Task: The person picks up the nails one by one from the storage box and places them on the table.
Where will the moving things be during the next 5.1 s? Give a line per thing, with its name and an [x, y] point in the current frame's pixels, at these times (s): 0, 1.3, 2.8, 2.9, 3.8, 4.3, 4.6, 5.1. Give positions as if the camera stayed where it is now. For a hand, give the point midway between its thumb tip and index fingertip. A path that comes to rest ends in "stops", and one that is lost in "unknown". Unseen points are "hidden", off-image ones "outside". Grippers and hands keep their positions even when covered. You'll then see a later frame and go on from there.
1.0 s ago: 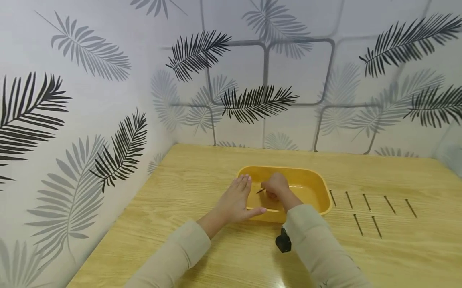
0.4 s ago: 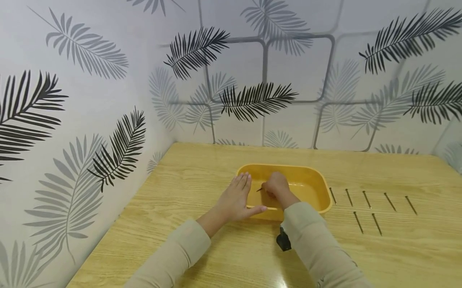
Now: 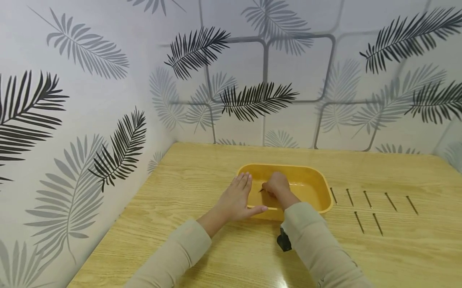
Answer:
dark metal nail: [262, 190] hidden [283, 183] [284, 182] [291, 176] [298, 173] [303, 171] [312, 170]
right hand: [265, 184] [274, 188] [282, 181] [283, 181] [290, 176] [295, 174] [300, 172] [308, 172]

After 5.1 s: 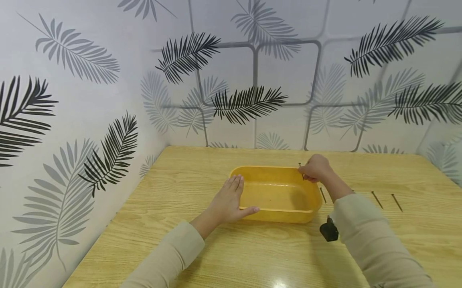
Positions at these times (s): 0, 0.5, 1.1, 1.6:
dark metal nail: [302, 170] [310, 171] [321, 174] hidden
right hand: [298, 173] [306, 173] [317, 176] unknown

